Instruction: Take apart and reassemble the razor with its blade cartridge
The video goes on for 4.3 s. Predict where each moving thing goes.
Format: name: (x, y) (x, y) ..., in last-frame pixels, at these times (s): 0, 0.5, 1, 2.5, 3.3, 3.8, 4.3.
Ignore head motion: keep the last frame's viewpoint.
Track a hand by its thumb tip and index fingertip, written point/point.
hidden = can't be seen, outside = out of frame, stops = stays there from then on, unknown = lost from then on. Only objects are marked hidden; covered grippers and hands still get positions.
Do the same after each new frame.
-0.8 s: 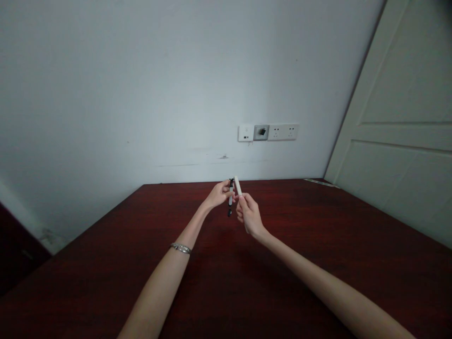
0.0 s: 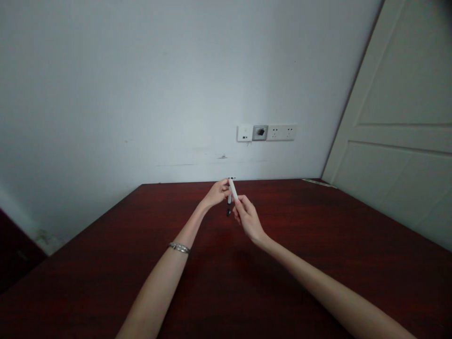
white toothbrush: (238, 202) (263, 172) (257, 185) (258, 184) (253, 182) (263, 178) (255, 182)
right hand: (235, 199)/(233, 203) (253, 166)/(265, 181) (246, 180)/(257, 191) (247, 178)/(255, 189) (243, 176)/(253, 187) (252, 173)/(260, 184) (244, 178)/(253, 187)

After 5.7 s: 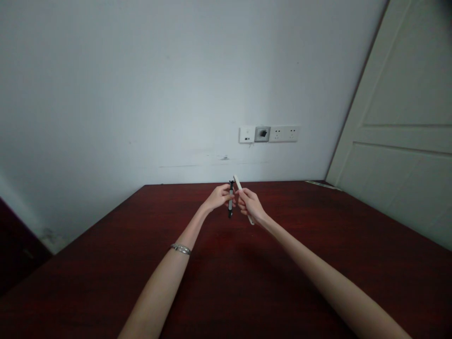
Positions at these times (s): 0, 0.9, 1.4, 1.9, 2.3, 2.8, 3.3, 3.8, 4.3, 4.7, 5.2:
white toothbrush: (243, 199) (240, 201) (238, 201) (238, 205) (235, 207) (235, 203) (234, 208) (262, 180) (253, 189) (256, 189) (257, 190)
right hand: (238, 188)/(238, 193) (234, 193)/(234, 199) (234, 192)/(235, 198) (233, 194)/(234, 200) (231, 195)/(232, 201) (230, 195)/(231, 201) (230, 199)/(230, 204) (256, 174)/(258, 183) (246, 189)/(257, 197) (250, 190)/(258, 197) (251, 191)/(257, 197)

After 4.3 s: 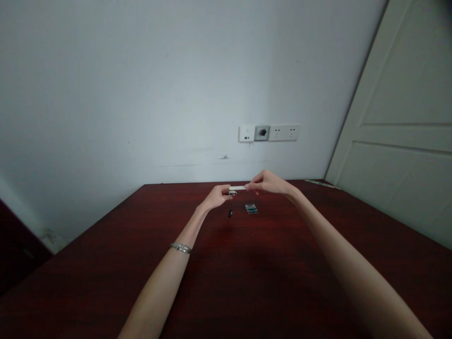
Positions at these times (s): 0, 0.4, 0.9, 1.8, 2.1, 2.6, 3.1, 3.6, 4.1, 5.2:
white toothbrush: (252, 187) (256, 188) (256, 189) (256, 189) (249, 188) (256, 183) (255, 182) (259, 183) (244, 193) (240, 196)
right hand: (246, 188)/(256, 195) (249, 189)/(258, 195) (251, 190)/(257, 196) (252, 191)/(255, 195) (245, 190)/(249, 195) (250, 182)/(256, 190) (248, 180)/(254, 189) (253, 178)/(255, 186) (236, 186)/(235, 189) (232, 187)/(232, 191)

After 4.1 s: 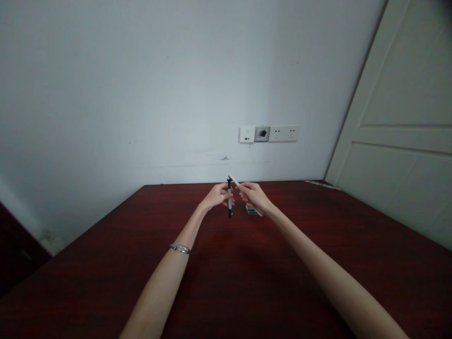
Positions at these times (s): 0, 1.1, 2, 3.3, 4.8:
white toothbrush: (244, 194) (241, 196) (247, 191) (248, 185) (247, 225)
right hand: (237, 187)/(236, 190) (233, 187)/(233, 192) (239, 186)/(241, 193) (236, 181)/(242, 187) (243, 221)/(243, 222)

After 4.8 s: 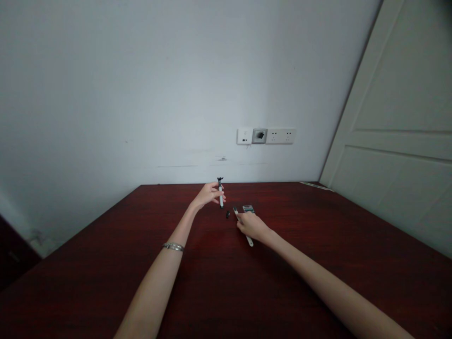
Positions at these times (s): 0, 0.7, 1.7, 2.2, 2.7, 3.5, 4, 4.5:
razor blade cartridge: (247, 206) (247, 206) (247, 207) (247, 208) (247, 207) (247, 206) (246, 198) (241, 197)
right hand: (239, 222)/(240, 222) (235, 220)/(238, 222) (249, 209)/(248, 211) (249, 209)/(248, 211) (248, 209)/(248, 211) (250, 207)/(248, 208) (248, 198)/(246, 201) (243, 196)/(241, 195)

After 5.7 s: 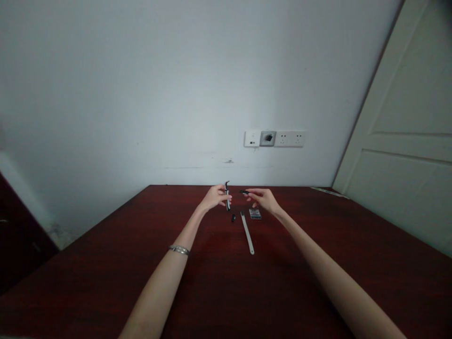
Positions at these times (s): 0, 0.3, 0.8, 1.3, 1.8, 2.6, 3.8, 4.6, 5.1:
silver and black razor handle: (227, 196) (230, 198) (234, 202) stops
razor blade cartridge: (244, 192) (241, 188) (239, 188) stops
left hand: (233, 197)/(228, 194) (236, 200)/(228, 195) (240, 207)/(236, 202) (244, 207)/(238, 204) (244, 207)/(238, 205) (244, 207)/(238, 205) (244, 204)/(238, 209) stops

